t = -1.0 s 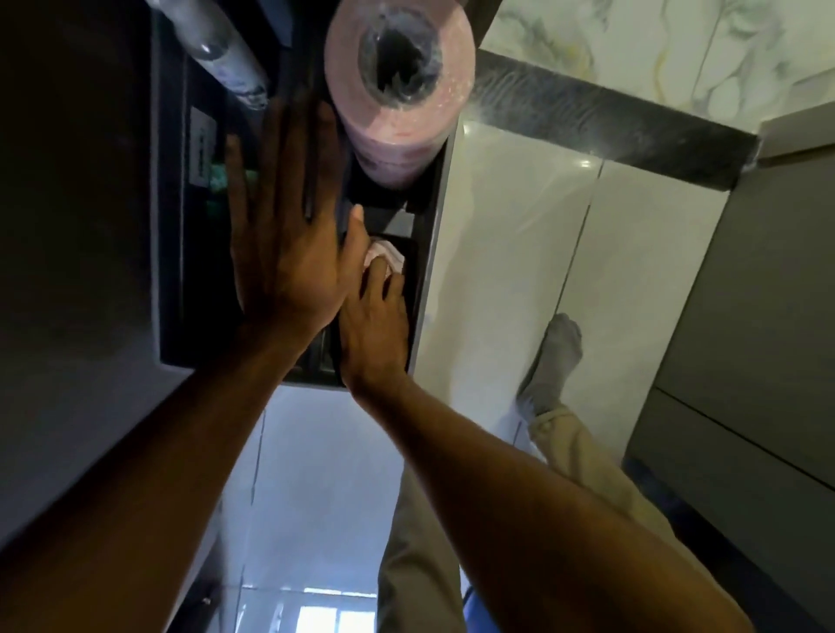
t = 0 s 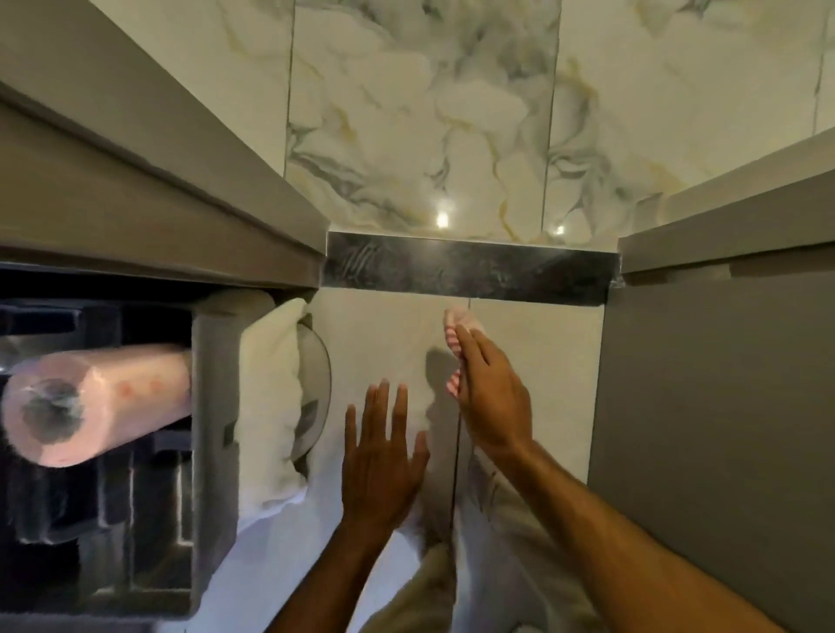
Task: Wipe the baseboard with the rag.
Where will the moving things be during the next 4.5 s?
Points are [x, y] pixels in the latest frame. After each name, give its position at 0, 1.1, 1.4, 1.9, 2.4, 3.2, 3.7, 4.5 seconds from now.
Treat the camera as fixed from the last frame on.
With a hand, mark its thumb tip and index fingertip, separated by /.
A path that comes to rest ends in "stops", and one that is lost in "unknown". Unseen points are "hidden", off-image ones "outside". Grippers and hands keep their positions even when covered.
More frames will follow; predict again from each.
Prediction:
pink and white striped rag: [458, 342] [405, 264] [353, 280] [360, 277] [409, 289] [493, 240] [566, 261] [578, 314]
left hand: [428, 430]/[403, 400] [378, 334]/[355, 313] [365, 336]/[338, 319] [366, 336]/[341, 317] [373, 336]/[355, 313] [445, 332]/[441, 300] [454, 328]/[453, 298] [455, 329]/[453, 298]
right hand: [465, 341]/[468, 315] [392, 281]/[398, 251] [362, 308]/[346, 282] [365, 305]/[354, 275] [402, 311]/[406, 281] [474, 251]/[498, 228] [543, 269]/[571, 252] [552, 319]/[583, 308]

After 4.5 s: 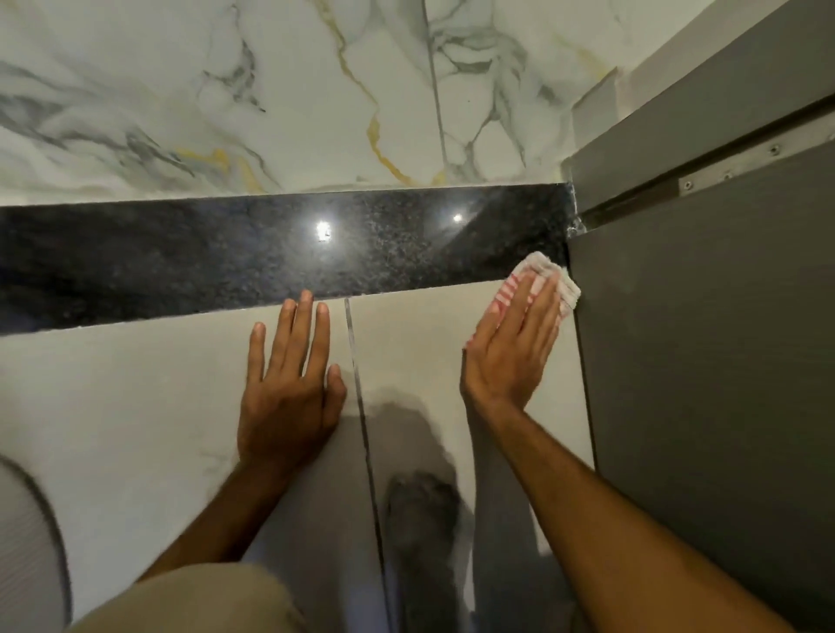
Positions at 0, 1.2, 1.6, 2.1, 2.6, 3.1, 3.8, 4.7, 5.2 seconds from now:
pink and white striped rag: [538, 287] [240, 215] [244, 226] [134, 224] [129, 234] [201, 219] [347, 281] [460, 233] [412, 259]
left hand: [330, 361]/[313, 303] [175, 402]/[115, 357] [142, 417]/[81, 369] [133, 420]/[65, 376] [127, 422]/[65, 377] [127, 425]/[58, 378] [270, 385]/[240, 328] [332, 375]/[307, 315] [331, 395]/[301, 329]
right hand: [497, 304]/[543, 276] [219, 260]/[243, 198] [204, 263]/[231, 199] [101, 274]/[102, 197] [103, 286]/[92, 210] [167, 263]/[176, 193] [335, 329]/[332, 269] [433, 257]/[458, 209] [394, 307]/[413, 247]

